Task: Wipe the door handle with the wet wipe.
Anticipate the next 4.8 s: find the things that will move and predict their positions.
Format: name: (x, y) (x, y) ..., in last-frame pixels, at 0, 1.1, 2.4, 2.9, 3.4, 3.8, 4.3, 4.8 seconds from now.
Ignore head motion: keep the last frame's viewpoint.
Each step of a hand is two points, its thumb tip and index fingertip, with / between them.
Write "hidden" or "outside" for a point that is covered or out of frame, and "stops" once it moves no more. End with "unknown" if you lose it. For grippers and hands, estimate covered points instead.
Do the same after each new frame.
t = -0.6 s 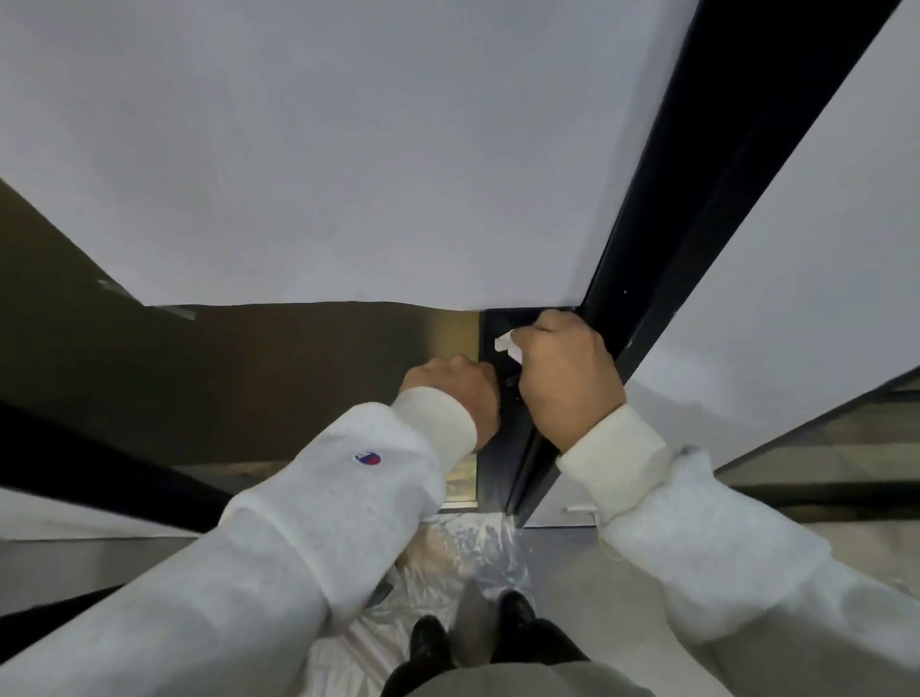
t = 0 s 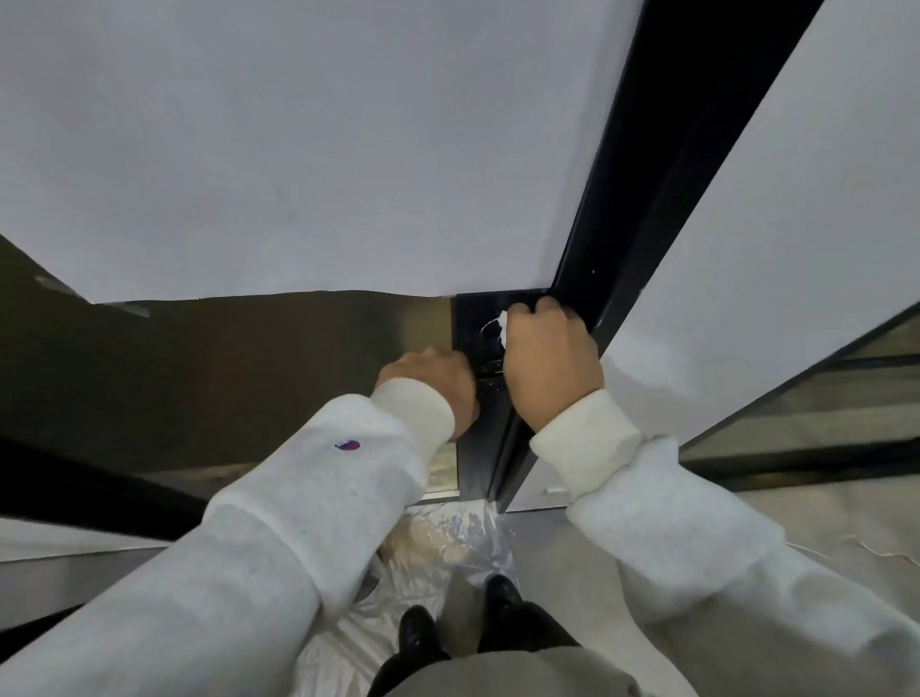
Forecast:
white wet wipe: (503, 329) (498, 347) (534, 312) (530, 316) (510, 313) (466, 340) (450, 363) (517, 376)
left hand: (461, 391)/(456, 385) (463, 383)/(454, 375) (458, 385)/(452, 380) (469, 398)/(456, 387) (459, 375)/(460, 394) (458, 376)/(459, 394) (436, 378)/(456, 373) (461, 372)/(468, 384)
right hand: (530, 331)/(527, 319) (520, 345)/(495, 342) (541, 321)/(528, 331) (536, 342)/(526, 324) (535, 343)/(517, 328) (496, 357)/(475, 351) (450, 382)/(439, 381) (534, 377)/(530, 367)

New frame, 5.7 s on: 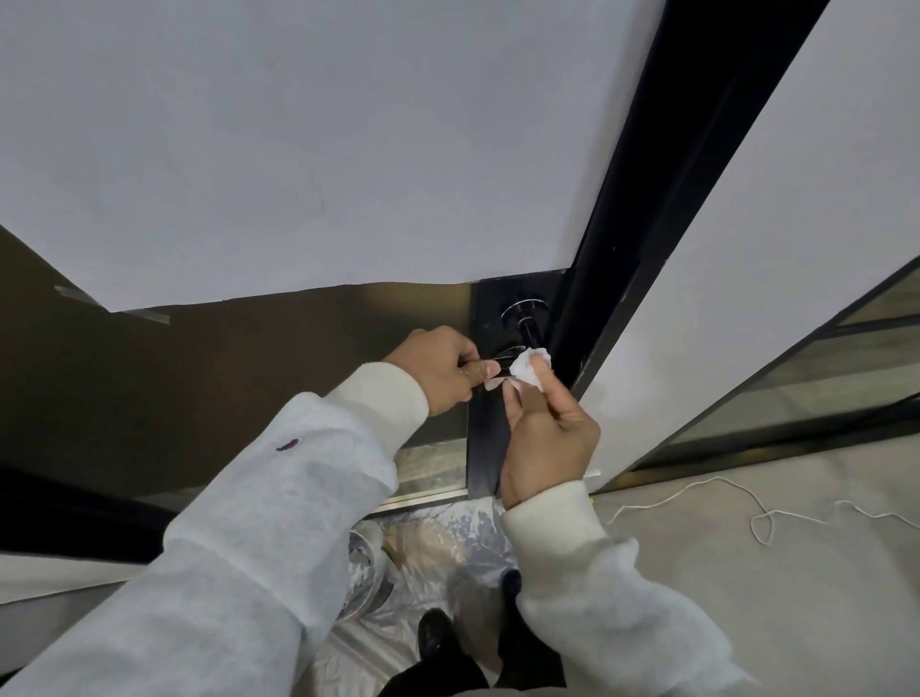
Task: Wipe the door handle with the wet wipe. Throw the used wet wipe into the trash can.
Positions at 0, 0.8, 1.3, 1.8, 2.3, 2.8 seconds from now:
white wet wipe: (525, 368) (510, 364) (476, 368) (424, 411) (418, 428) (345, 563)
left hand: (493, 358)/(476, 384) (473, 369)/(478, 365) (446, 359)/(449, 369) (412, 385)/(415, 390) (425, 439)/(413, 424) (352, 573)/(341, 579)
right hand: (523, 382)/(534, 353) (513, 368)/(528, 334) (465, 377)/(455, 378) (423, 401)/(421, 403) (426, 434)/(424, 422) (358, 572)/(350, 562)

